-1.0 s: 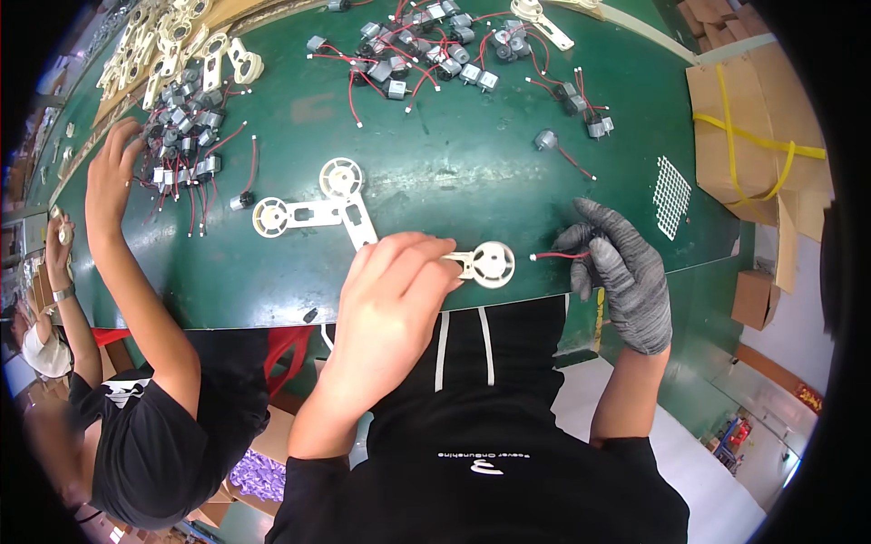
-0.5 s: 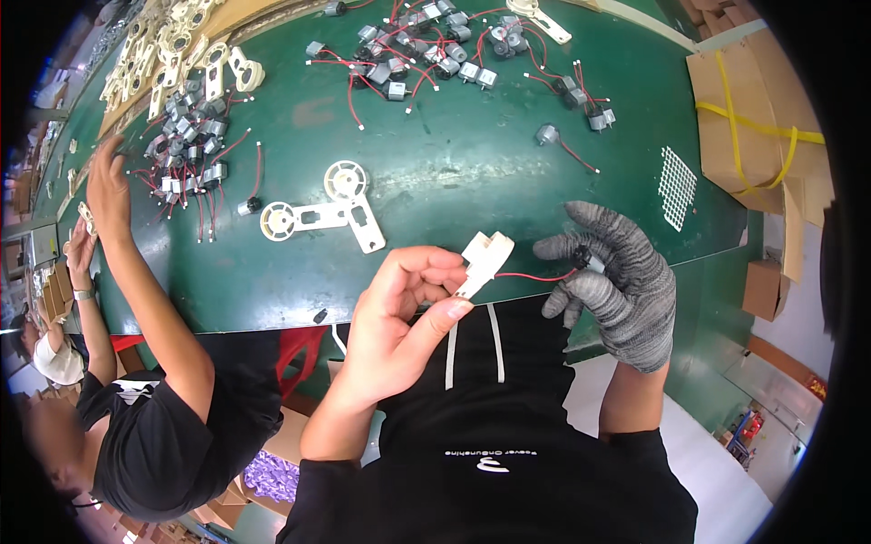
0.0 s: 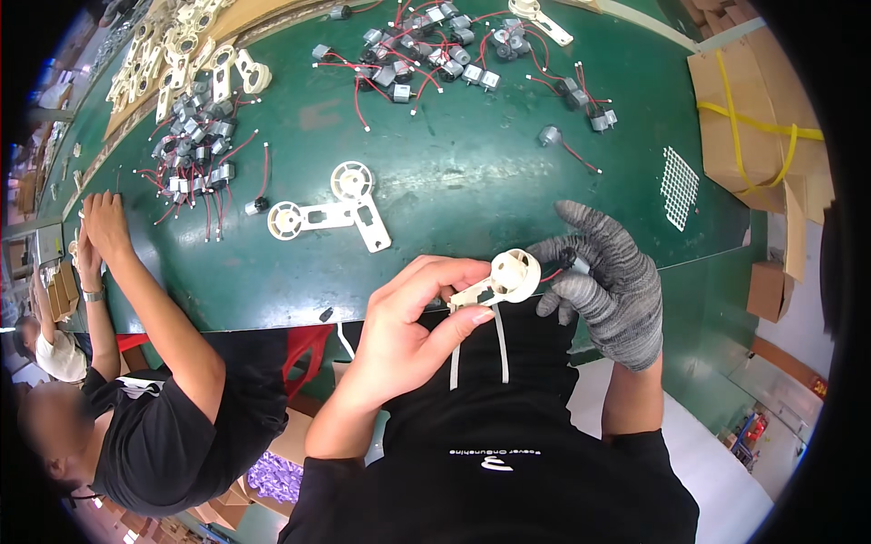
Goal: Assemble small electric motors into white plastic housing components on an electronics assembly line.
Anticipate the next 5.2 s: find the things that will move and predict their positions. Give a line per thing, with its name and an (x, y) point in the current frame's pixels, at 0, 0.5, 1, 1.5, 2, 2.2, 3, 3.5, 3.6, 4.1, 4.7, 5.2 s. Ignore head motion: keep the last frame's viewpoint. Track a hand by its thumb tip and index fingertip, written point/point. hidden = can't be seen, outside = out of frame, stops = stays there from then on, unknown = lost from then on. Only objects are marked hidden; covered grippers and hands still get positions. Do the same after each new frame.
white plastic housing: (498, 282) (496, 272) (488, 310) (495, 321) (496, 315) (493, 318) (495, 301) (496, 296) (497, 295) (494, 293) (488, 292) (495, 298)
small motor with red wire: (574, 262) (529, 271) (522, 299) (522, 311) (519, 302) (517, 302) (528, 287) (524, 292) (526, 289) (520, 284) stops
left hand: (483, 310)/(482, 271) (482, 301)/(474, 261) (481, 326)/(489, 273) (482, 332)/(506, 289) (484, 334)/(503, 292) (478, 343)/(497, 299) (448, 289)/(475, 289) (471, 309)/(467, 290) (472, 307)/(467, 291) (474, 311)/(467, 296) (471, 307)/(464, 294) (491, 322)/(482, 307)
right hand: (551, 282)/(558, 211) (517, 291)/(526, 255) (504, 326)/(511, 286) (507, 350)/(506, 294) (512, 332)/(522, 292) (512, 325)/(522, 273) (518, 294)/(532, 268) (514, 297)/(500, 274) (514, 292)/(502, 270) (514, 296)/(514, 258) (508, 298)/(505, 254) (514, 295)/(505, 260)

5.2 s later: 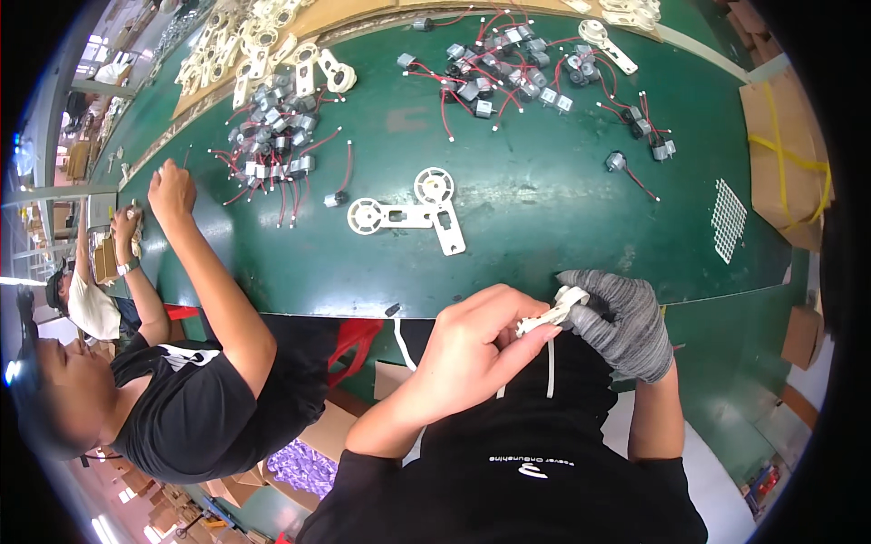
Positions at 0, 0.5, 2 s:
left hand: (548, 333)/(542, 317) (375, 72)/(280, 20) (536, 311)/(546, 299)
right hand: (570, 311)/(566, 277) (565, 296)/(560, 267) (563, 355)/(543, 336)

